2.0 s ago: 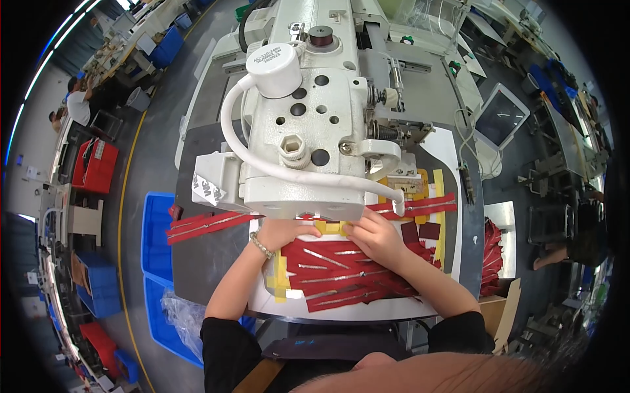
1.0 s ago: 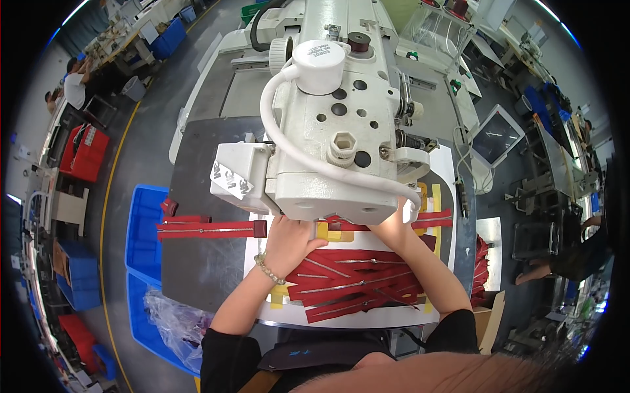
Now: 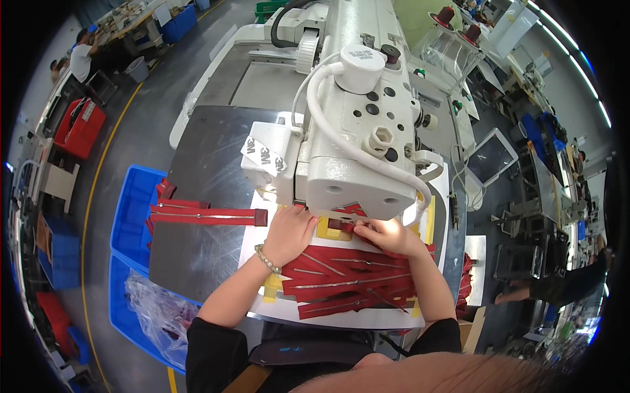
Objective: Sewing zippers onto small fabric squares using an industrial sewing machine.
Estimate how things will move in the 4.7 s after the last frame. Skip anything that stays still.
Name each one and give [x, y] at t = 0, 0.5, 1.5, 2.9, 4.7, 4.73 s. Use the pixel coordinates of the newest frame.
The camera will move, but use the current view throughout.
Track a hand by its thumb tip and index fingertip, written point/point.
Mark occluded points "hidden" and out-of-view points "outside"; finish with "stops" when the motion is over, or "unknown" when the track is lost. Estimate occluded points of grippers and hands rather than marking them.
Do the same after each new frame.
red zipper with dark red end tab: [382, 239] [378, 246] [339, 269] [311, 281] [283, 268] [283, 268]
left hand: [315, 219]/[312, 219] [316, 219]/[312, 220] [324, 232]/[322, 231] [320, 245]/[324, 243] [312, 250]/[302, 246] [313, 250]/[302, 247]
right hand: [356, 230]/[361, 229] [353, 233]/[356, 227] [374, 265]/[371, 250] [301, 329]/[290, 296] [414, 259]/[423, 245] [413, 259]/[422, 246]

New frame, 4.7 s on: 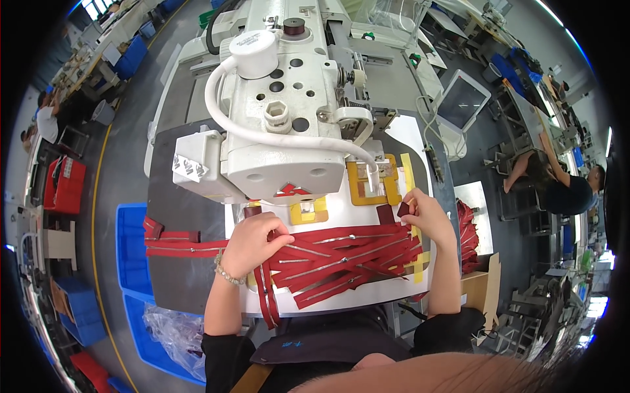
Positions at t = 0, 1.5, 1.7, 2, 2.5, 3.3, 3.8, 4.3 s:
small dark red fabric square: [404, 209] [323, 238] [319, 232] stops
left hand: [292, 240]/[281, 239] [318, 252]/[318, 244] [316, 240]/[313, 238] [314, 232]/[308, 233] [313, 230]/[307, 231] [313, 232]/[305, 232] [315, 231]/[304, 236] [316, 234]/[306, 240]
right hand: [403, 224]/[409, 208] [332, 236]/[332, 234] [329, 236]/[327, 231] [322, 237]/[321, 228] [320, 237]/[319, 228] [321, 235]/[320, 233] [326, 236]/[324, 235] [326, 233]/[324, 235]

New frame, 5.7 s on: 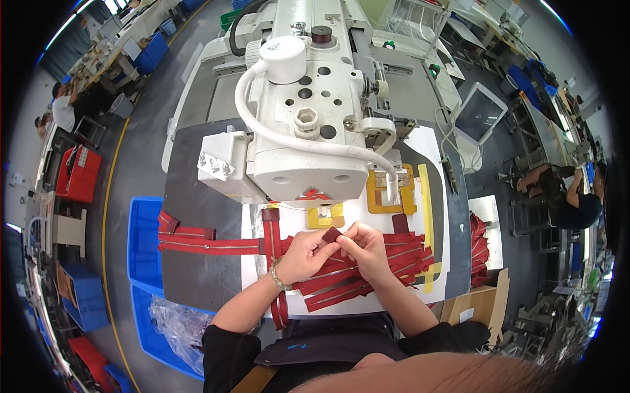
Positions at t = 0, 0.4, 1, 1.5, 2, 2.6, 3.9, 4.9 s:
red zipper with dark red end tab: [275, 264] [275, 264] [275, 264] [275, 264] [275, 264] [275, 264] [231, 255] [218, 248]
small dark red fabric square: [332, 235] [332, 235] [330, 243] [324, 213] stops
left hand: [336, 246]/[335, 242] [328, 237]/[320, 242] [325, 244]/[317, 248] [315, 226]/[317, 215] [318, 229]/[320, 211] [312, 233]/[319, 213] [224, 276]/[204, 245] [336, 284]/[333, 282]
right hand: [339, 238]/[343, 243] [339, 241]/[344, 246] [334, 248]/[339, 249] [328, 205]/[333, 212] [328, 207]/[331, 212] [350, 223]/[345, 215] [354, 235]/[341, 221] [378, 272]/[374, 262]

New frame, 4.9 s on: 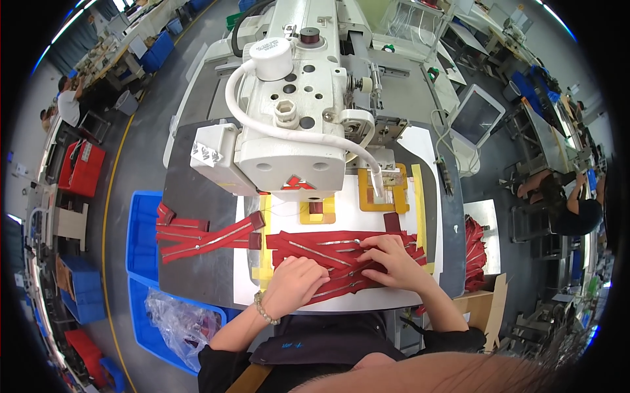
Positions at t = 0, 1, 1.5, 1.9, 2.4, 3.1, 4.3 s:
red zipper with metal teeth: [343, 242] [357, 205] [359, 202] [361, 199] [370, 193] [407, 183] [410, 183]
left hand: [326, 280]/[323, 277] [351, 256]/[348, 221] [352, 256]/[345, 218] [351, 256]/[344, 218] [338, 267]/[349, 256] [337, 270]/[334, 241] [336, 266]/[337, 235]
right hand: [369, 270]/[365, 260] [396, 201]/[399, 205] [396, 200]/[402, 203] [395, 194]/[402, 184] [346, 192]/[344, 182] [370, 223]/[353, 215] [352, 232]/[343, 223]

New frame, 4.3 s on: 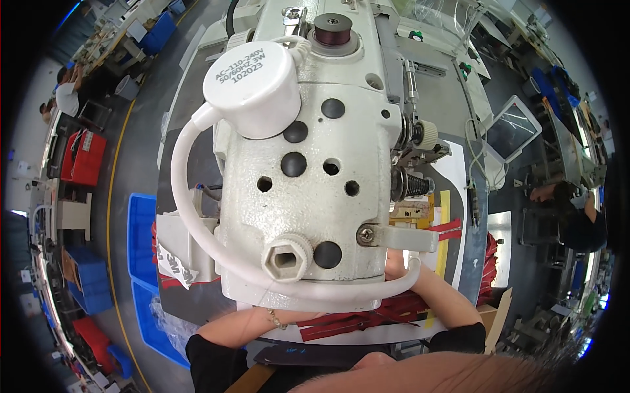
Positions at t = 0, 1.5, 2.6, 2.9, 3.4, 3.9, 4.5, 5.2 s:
red zipper with metal teeth: [441, 232] [427, 237] [442, 231] [445, 232] [439, 236] [438, 237] [439, 239] [428, 236]
left hand: [345, 300]/[349, 270] [338, 304]/[341, 279] [340, 305]/[346, 277] [345, 300]/[349, 273] [306, 262]/[315, 244] [302, 249]/[312, 233] [310, 253]/[323, 239] [313, 276]/[308, 251]
right hand: [366, 260]/[356, 251] [362, 263]/[352, 248] [367, 264]/[361, 253] [360, 267]/[352, 256] [358, 263]/[349, 252] [360, 261]/[349, 253] [359, 261]/[351, 254] [347, 266]/[345, 255]

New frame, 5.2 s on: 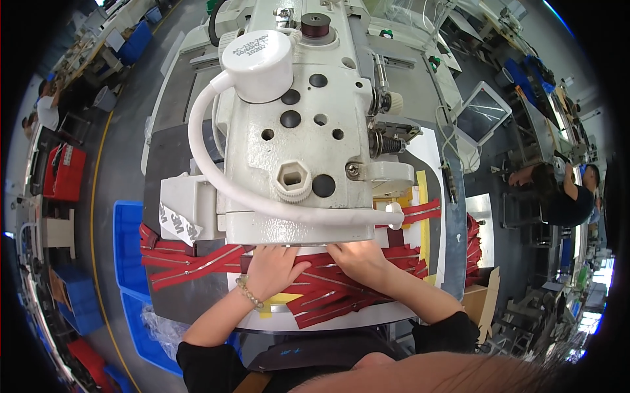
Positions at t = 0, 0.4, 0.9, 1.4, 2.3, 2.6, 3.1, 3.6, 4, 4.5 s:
red zipper with metal teeth: [409, 214] [383, 218] [384, 218] [387, 215] [384, 214] [384, 214] [386, 205] [387, 201] [384, 201] [388, 218]
left hand: [302, 264]/[295, 241] [299, 259]/[291, 235] [300, 260]/[299, 231] [297, 245]/[303, 227] [293, 243]/[302, 225] [290, 241]/[300, 223] [283, 232]/[279, 217] [280, 214]/[281, 202] [280, 230]/[275, 212] [297, 248]/[285, 235]
right hand: [335, 250]/[332, 240] [333, 248]/[327, 232] [332, 245]/[323, 227] [334, 244]/[323, 230] [330, 243]/[324, 232] [331, 242]/[326, 233] [329, 234]/[326, 229] [331, 227]/[327, 222] [332, 230]/[329, 225] [337, 247]/[333, 241]

